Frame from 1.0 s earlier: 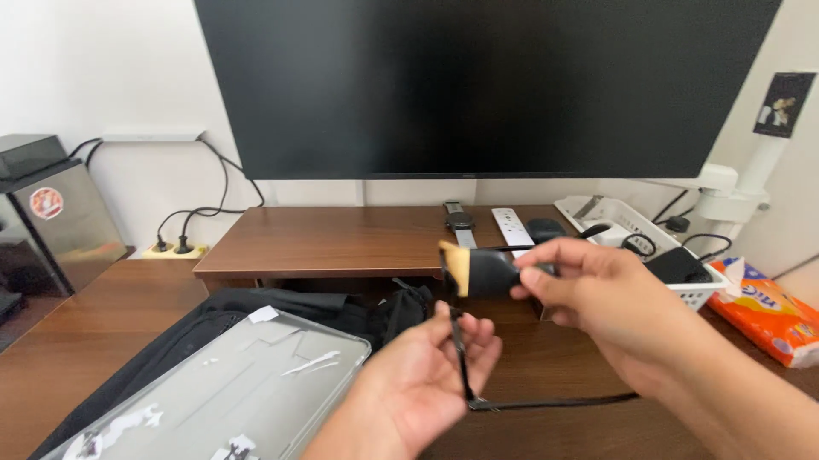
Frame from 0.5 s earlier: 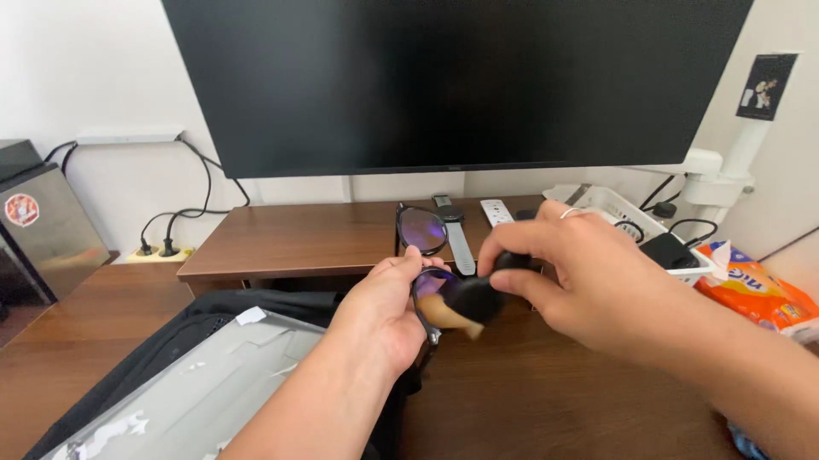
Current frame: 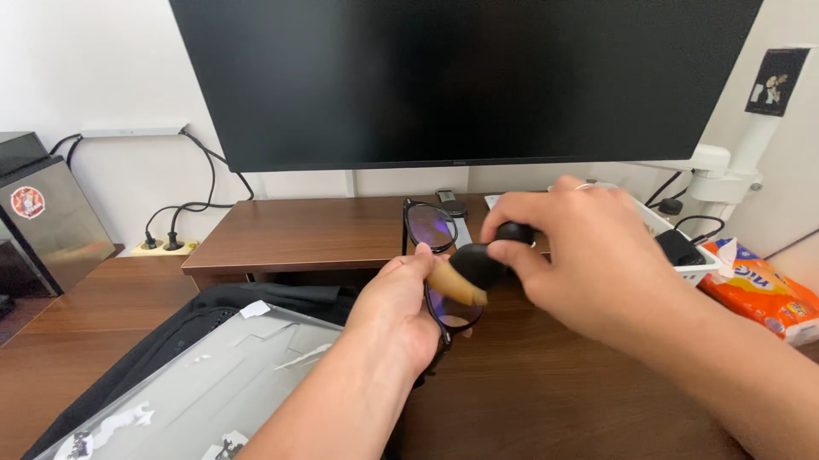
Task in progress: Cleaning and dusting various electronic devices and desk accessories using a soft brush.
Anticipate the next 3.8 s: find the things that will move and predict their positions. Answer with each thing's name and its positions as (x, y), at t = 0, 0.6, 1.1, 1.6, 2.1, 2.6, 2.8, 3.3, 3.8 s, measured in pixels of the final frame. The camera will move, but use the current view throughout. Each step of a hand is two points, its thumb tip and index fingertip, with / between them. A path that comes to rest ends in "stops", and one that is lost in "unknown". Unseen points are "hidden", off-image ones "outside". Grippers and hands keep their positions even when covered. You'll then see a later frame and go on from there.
black-framed eyeglasses: (439, 266) (438, 251) (454, 250) (495, 276) (485, 256) (427, 230) (383, 213) (387, 233) (377, 227)
black brush with tan bristles: (476, 266) (488, 291) (594, 266) (609, 293) (589, 290) (536, 276) (507, 268) (472, 269) (453, 263)
left hand: (417, 238)/(434, 256) (413, 239)/(426, 245) (437, 230)/(452, 258) (490, 258)/(483, 289) (402, 249)/(425, 262) (370, 243)/(383, 231) (334, 218)/(339, 211) (351, 228)/(351, 231) (346, 224)/(344, 221)
right hand: (497, 251)/(503, 243) (520, 279)/(510, 282) (600, 211)/(608, 214) (536, 219)/(527, 245) (547, 214)/(524, 222) (501, 215)/(494, 223) (467, 213)/(456, 216) (430, 240)/(420, 230) (416, 237)/(408, 227)

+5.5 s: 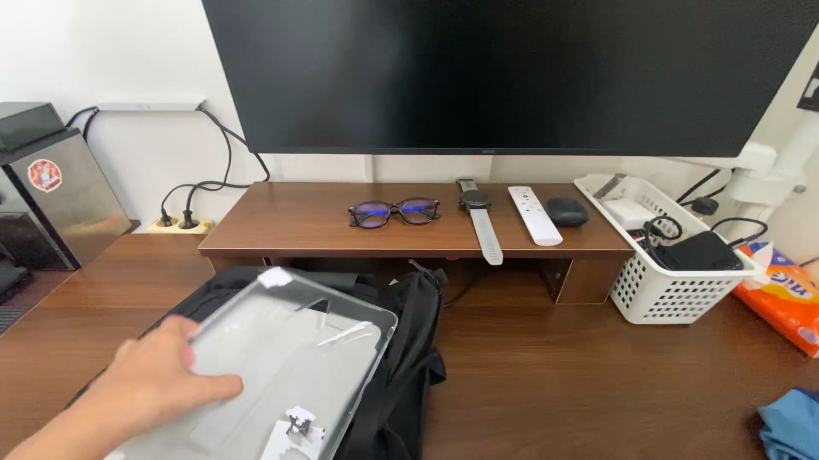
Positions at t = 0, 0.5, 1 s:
left hand: (230, 389)/(189, 340) (227, 404)/(192, 351) (223, 371)/(175, 342)

